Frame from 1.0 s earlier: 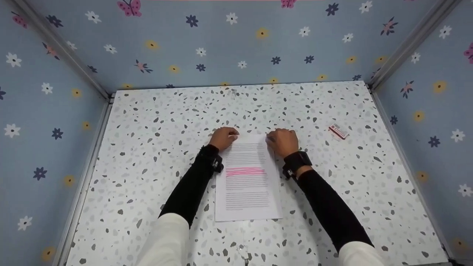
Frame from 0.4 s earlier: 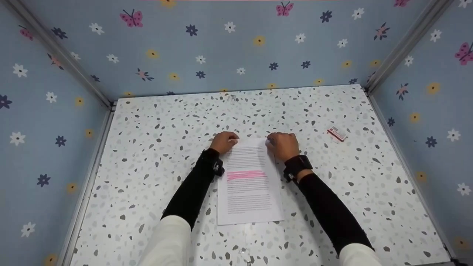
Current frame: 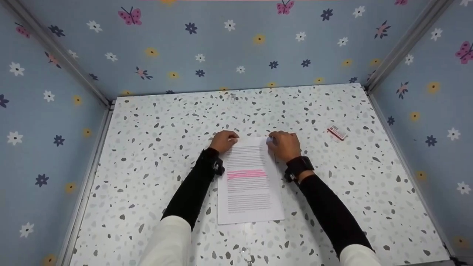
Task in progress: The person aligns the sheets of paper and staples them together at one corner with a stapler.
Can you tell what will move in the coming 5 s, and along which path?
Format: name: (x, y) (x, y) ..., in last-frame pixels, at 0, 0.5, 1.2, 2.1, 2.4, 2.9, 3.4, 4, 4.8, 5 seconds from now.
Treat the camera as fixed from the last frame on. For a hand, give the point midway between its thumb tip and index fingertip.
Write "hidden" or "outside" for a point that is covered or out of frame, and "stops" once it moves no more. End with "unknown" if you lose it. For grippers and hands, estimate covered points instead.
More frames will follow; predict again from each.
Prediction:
printed sheets with pink highlighting: (248, 179) (248, 179) (249, 179) (249, 179) (248, 179) (249, 178) (249, 178) (248, 175) (245, 167) (245, 167)
small light blue stapler: (272, 142) (273, 142) (302, 136) (315, 152) stops
left hand: (232, 136) (232, 135) (233, 135) (233, 135) (232, 135) (232, 135) (233, 133) (220, 146) (215, 141) (215, 142)
right hand: (264, 136) (266, 134) (296, 129) (308, 144) (298, 143) (272, 144) (267, 149) (271, 150) (262, 137) (262, 138)

